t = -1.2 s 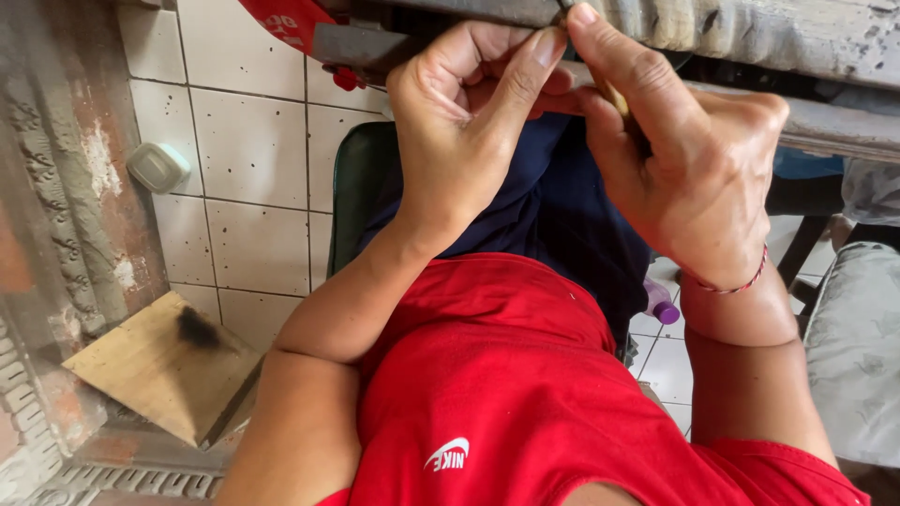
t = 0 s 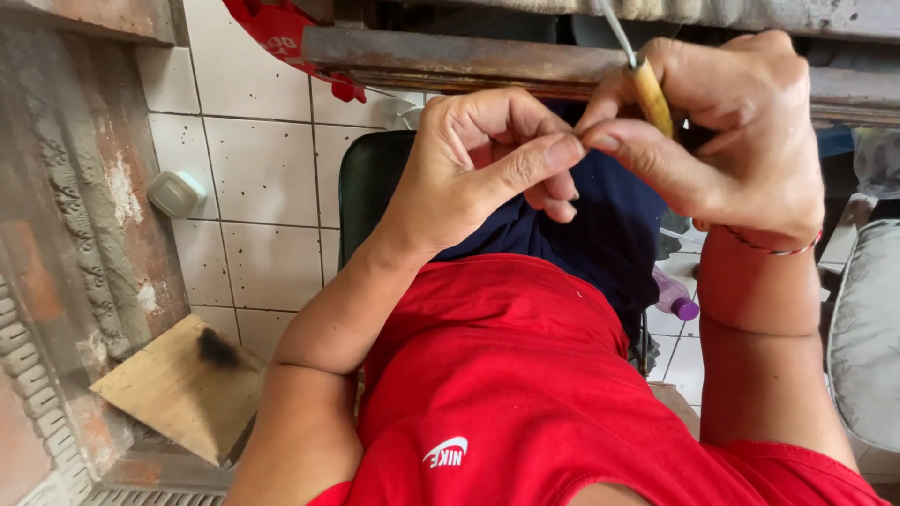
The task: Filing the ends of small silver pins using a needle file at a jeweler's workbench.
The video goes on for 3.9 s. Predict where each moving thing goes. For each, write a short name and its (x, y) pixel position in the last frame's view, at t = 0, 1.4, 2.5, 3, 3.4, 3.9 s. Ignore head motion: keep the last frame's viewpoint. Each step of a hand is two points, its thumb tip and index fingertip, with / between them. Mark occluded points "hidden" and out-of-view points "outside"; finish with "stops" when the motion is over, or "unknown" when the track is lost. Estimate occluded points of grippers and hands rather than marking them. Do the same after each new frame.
needle file with wooden handle: (638, 67) (584, 103) (586, 97) (582, 86) (612, 61) (609, 67)
left hand: (573, 148)/(570, 159) (533, 82)/(519, 107) (526, 26)/(525, 46) (528, 21)/(522, 38) (531, 11)/(520, 42) (526, 16)/(520, 46)
right hand: (585, 128)/(597, 132) (582, 162)/(588, 93) (582, 148)/(589, 92) (576, 134)/(585, 74) (616, 98)/(618, 50) (635, 99)/(610, 57)

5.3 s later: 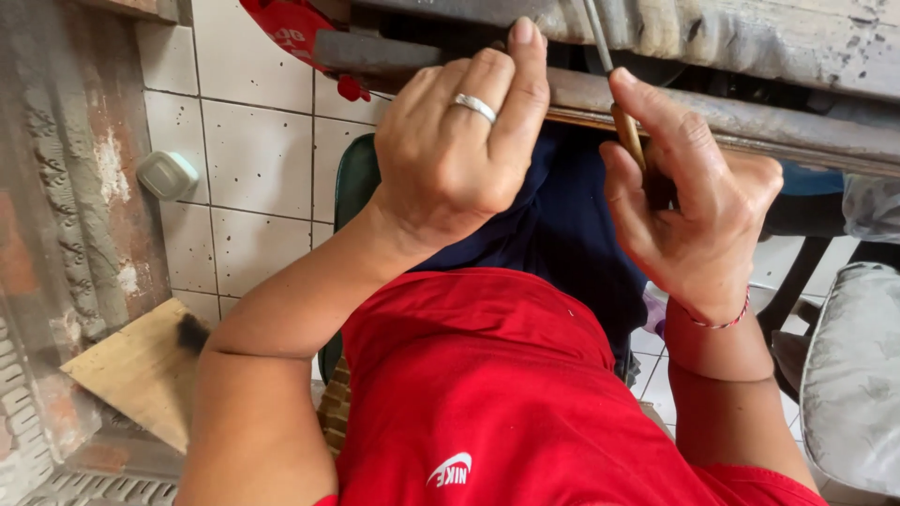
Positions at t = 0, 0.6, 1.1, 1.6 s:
needle file with wooden handle: (617, 100) (576, 83) (634, 88) (627, 119)
small silver pin: hidden (536, 21) (540, 20) (539, 46)
left hand: (532, 41)/(529, 30) (563, 73)/(542, 81) (522, 25)/(532, 67) (527, 62)/(530, 53)
right hand: (619, 132)/(625, 75) (597, 127)/(582, 90) (645, 108)/(633, 63) (634, 139)/(630, 102)

